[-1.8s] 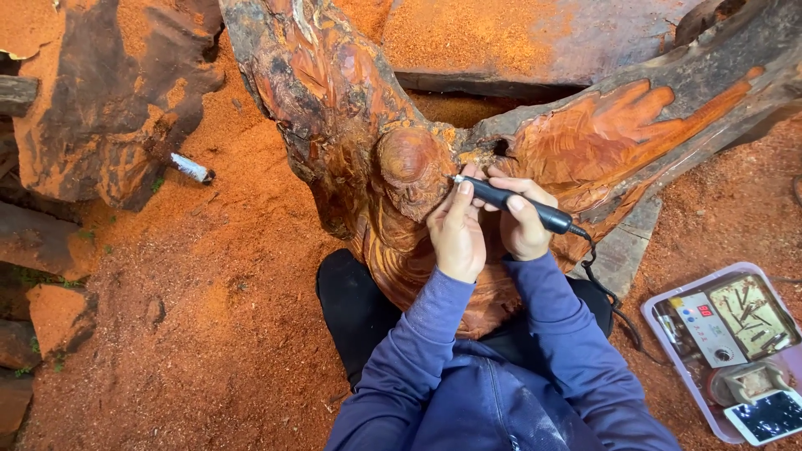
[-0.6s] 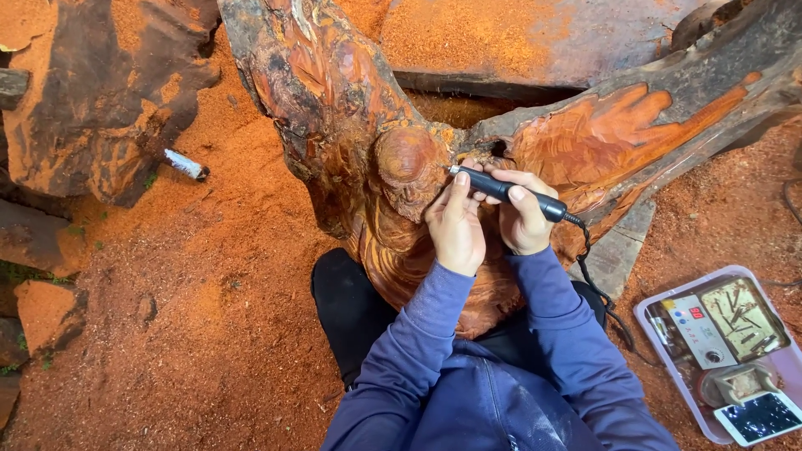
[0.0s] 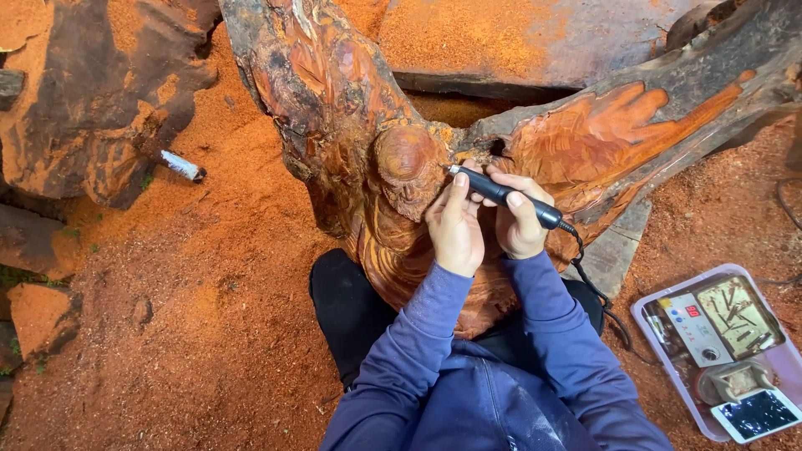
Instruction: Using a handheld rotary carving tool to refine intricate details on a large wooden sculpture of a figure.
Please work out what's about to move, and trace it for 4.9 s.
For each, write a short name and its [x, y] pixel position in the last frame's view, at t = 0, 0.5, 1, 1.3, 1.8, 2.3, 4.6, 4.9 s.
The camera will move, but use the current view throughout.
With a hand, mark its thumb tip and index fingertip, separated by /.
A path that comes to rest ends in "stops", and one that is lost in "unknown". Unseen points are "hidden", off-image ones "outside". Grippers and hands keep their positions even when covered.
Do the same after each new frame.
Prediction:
black rotary carving tool: [506, 197] [519, 223] [589, 228] [600, 198] [521, 130] [485, 111] [500, 137] [535, 200]
large wooden figure sculpture: [447, 188] [447, 188] [447, 188] [447, 205] [446, 203] [434, 203] stops
left hand: [464, 173]/[470, 166] [476, 201]/[485, 193] [405, 242]/[417, 249] [357, 209]/[296, 187] [334, 206]/[297, 195] [269, 268]/[260, 261] outside [360, 328]/[358, 318]
right hand: [507, 197]/[494, 175] [527, 225]/[506, 204] [587, 239]/[583, 205] [598, 210]/[593, 170] [511, 139]/[514, 101] [463, 110]/[475, 84] [480, 142]/[490, 108] [535, 212]/[525, 171]

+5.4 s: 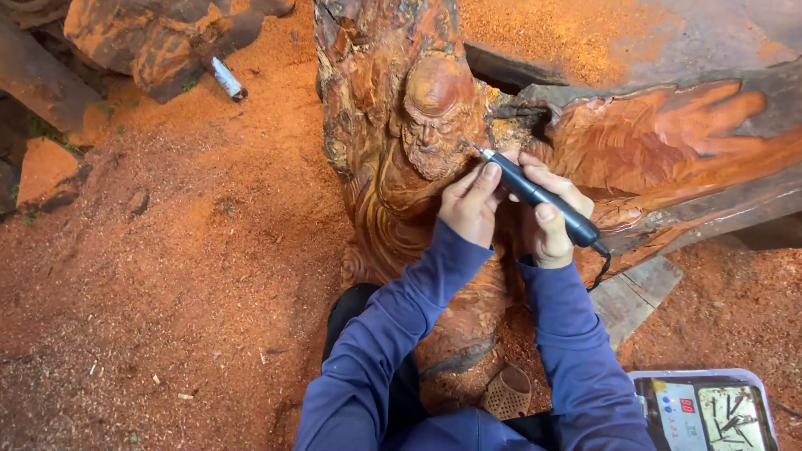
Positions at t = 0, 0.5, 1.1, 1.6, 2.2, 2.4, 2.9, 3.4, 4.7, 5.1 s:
black rotary carving tool: [541, 198] [506, 201] [488, 204] [493, 202] [487, 200] [497, 204] [461, 221] [446, 217] stops
left hand: [501, 160]/[513, 148] [465, 163]/[488, 151] [450, 163]/[481, 153] [461, 163]/[483, 151] [449, 161]/[476, 149] [460, 166]/[482, 153] [444, 180]/[466, 175] [427, 176]/[458, 171] stops
right hand: [540, 208]/[528, 170] [493, 212]/[489, 176] [467, 215]/[471, 179] [477, 219]/[480, 179] [467, 211]/[472, 173] [488, 223]/[482, 179] [432, 241]/[447, 201] [417, 239]/[433, 200] stops

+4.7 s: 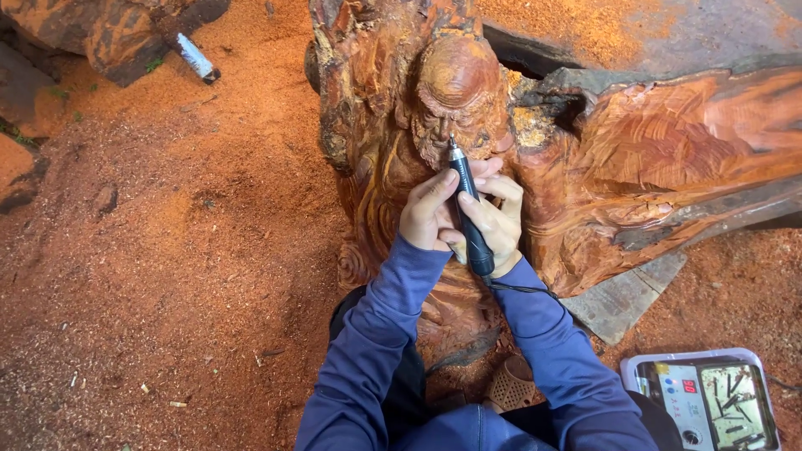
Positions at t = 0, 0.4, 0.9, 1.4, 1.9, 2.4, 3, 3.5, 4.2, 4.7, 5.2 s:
black rotary carving tool: [470, 210] [468, 214] [526, 229] [518, 199] [513, 196] [510, 196] [546, 201] [560, 205] [567, 192] [563, 190] [564, 180]
left hand: [456, 171]/[481, 160] [451, 171]/[481, 161] [491, 191]/[509, 178] [483, 165]/[507, 151] [483, 164]/[505, 148] [479, 162]/[502, 150] [518, 172]/[534, 162] [528, 185]/[533, 174] [531, 159]/[547, 151] [524, 148]/[546, 142] [531, 142]/[545, 130]
right hand: [440, 237]/[457, 191] [440, 243]/[454, 197] [521, 252]/[511, 200] [537, 238]/[532, 188] [517, 238]/[526, 194] [510, 232]/[521, 189] [557, 229]/[560, 184] [586, 227]/[568, 191] [576, 208]/[570, 178] [566, 207]/[567, 178] [570, 200]/[568, 163]

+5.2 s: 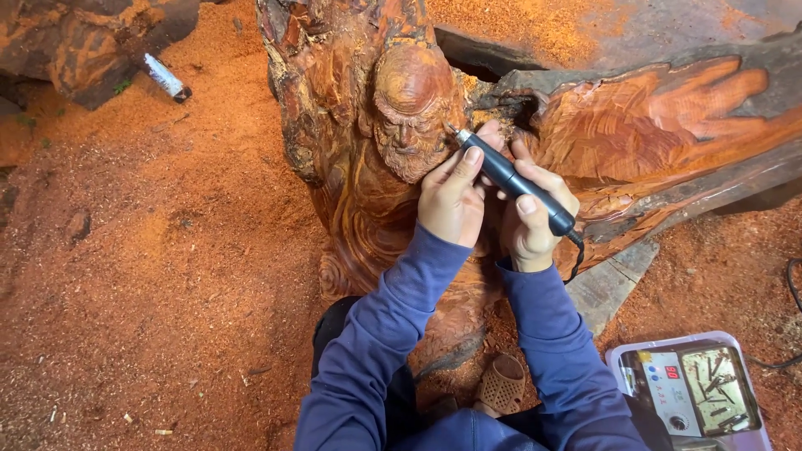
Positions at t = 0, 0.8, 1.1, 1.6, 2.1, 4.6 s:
black rotary carving tool: [515, 182] [506, 179] [504, 179] [507, 180] [506, 180] [540, 254]
left hand: [479, 147]/[493, 134] [468, 146]/[483, 128] [467, 144]/[482, 127] [468, 147]/[483, 129] [467, 144]/[483, 127] [532, 211]/[557, 216]
right hand: [523, 201]/[519, 164] [515, 199]/[514, 160] [511, 199]/[512, 161] [514, 199]/[513, 162] [514, 198]/[515, 162] outside

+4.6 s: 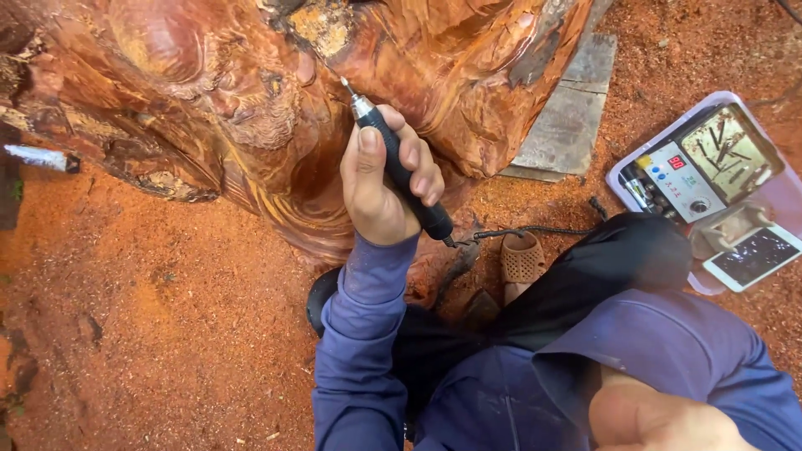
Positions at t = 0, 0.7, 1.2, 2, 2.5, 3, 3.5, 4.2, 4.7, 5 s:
black rotary carving tool: [400, 168] [406, 129] [357, 101] [352, 101] [357, 106] [357, 107] [356, 109] [356, 115] stops
left hand: [364, 130]/[396, 119] [337, 91]/[361, 77] [290, 85]/[297, 53] [285, 85]/[295, 58] [292, 90]/[303, 65] [292, 95]/[304, 70] stops
right hand: outside [415, 180]/[403, 106] [380, 125]/[361, 71] [374, 128]/[359, 75] [375, 135]/[359, 80] [379, 134]/[359, 84] [372, 135]/[353, 88] [369, 145]/[352, 98] stops

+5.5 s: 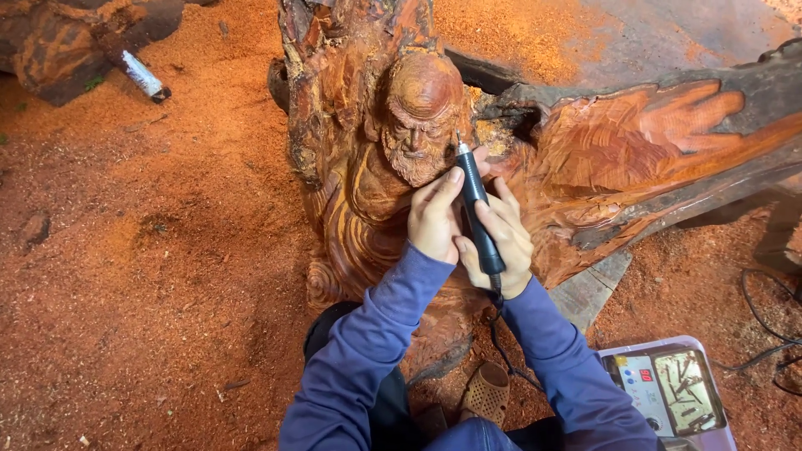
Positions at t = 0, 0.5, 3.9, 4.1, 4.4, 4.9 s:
black rotary carving tool: [479, 209] [479, 207] [553, 252] [543, 235] [535, 216] [529, 204]
left hand: [464, 169]/[479, 159] [461, 167]/[478, 157] [523, 215]/[536, 185] [498, 206]/[505, 191] [493, 175]/[515, 164] [488, 162]/[506, 152]
right hand: [458, 237]/[478, 201] [459, 234]/[476, 197] [549, 257]/[561, 221] [543, 244]/[539, 198] [520, 223]/[513, 178] [511, 210]/[508, 168]

